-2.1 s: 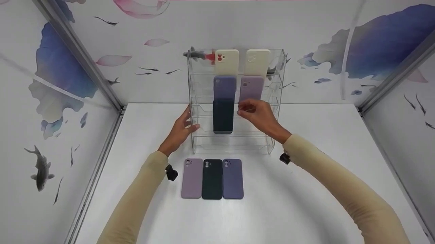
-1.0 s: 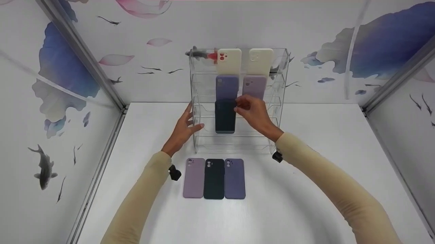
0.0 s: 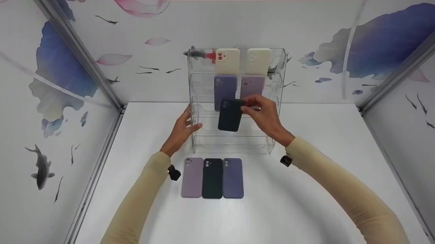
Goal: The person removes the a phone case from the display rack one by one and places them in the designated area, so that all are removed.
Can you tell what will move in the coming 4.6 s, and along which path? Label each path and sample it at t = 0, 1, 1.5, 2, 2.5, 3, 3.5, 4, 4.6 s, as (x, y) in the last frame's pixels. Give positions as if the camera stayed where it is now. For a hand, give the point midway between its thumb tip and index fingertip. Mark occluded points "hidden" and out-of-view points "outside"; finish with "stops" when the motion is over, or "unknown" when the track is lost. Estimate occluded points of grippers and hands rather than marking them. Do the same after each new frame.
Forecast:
dark green phone case: (230, 115) (240, 131) (249, 139) (256, 147) (260, 158) (259, 165) (255, 172) (253, 175) (253, 177)
right hand: (244, 107) (254, 123) (263, 132) (270, 139) (273, 148) (273, 153) (267, 157) (264, 159) (263, 162)

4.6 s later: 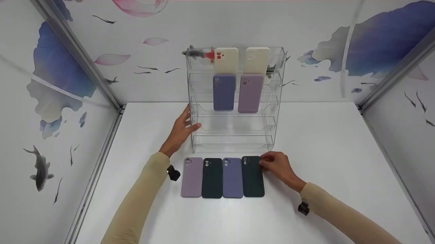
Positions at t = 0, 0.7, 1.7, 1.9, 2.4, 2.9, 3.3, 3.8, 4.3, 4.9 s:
lilac phone case: (250, 94) (250, 94) (250, 94) (250, 94) (250, 94) (250, 94) (250, 93) (251, 94) (253, 93) (266, 95)
right hand: (263, 161) (267, 147) (277, 117) (277, 113) (272, 101) (268, 88) (266, 82) (263, 81) (266, 82) (283, 84)

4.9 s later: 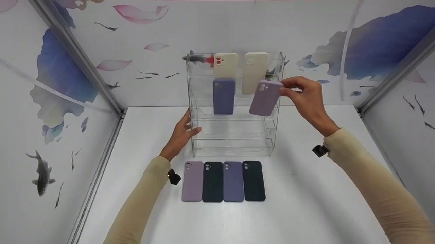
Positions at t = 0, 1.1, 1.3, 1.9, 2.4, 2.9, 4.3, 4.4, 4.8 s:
lilac phone case: (266, 98) (280, 124) (282, 130) (281, 140) (280, 152) (278, 161) (275, 179) stops
right hand: (282, 88) (298, 114) (298, 120) (296, 130) (293, 142) (291, 150) (285, 161) (284, 162) (282, 164)

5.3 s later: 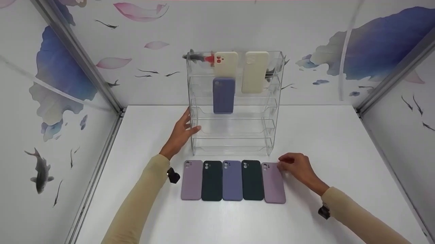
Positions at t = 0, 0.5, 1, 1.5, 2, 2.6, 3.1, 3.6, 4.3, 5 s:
right hand: (281, 162) (284, 149) (287, 131) (284, 117) (276, 109) (262, 99) (248, 94) (239, 90) (234, 86) (236, 86)

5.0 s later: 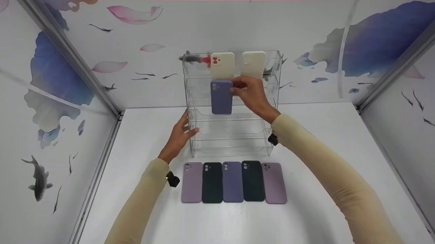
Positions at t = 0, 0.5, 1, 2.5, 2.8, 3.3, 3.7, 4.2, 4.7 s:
blue-violet phone case: (222, 97) (226, 96) (232, 95) (256, 112) (262, 113) (271, 118) (275, 122) (280, 129) (285, 137)
right hand: (233, 87) (238, 87) (245, 87) (271, 103) (278, 105) (288, 110) (292, 114) (297, 122) (301, 129)

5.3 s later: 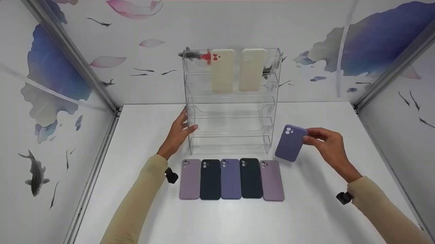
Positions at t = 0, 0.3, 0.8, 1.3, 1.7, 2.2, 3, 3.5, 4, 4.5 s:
blue-violet phone case: (290, 143) (292, 148) (294, 155) (295, 163) (295, 169) (295, 174) (293, 179) stops
right hand: (306, 135) (307, 140) (309, 146) (308, 150) (308, 154) (306, 159) (301, 163) (300, 164) (301, 157) (301, 144)

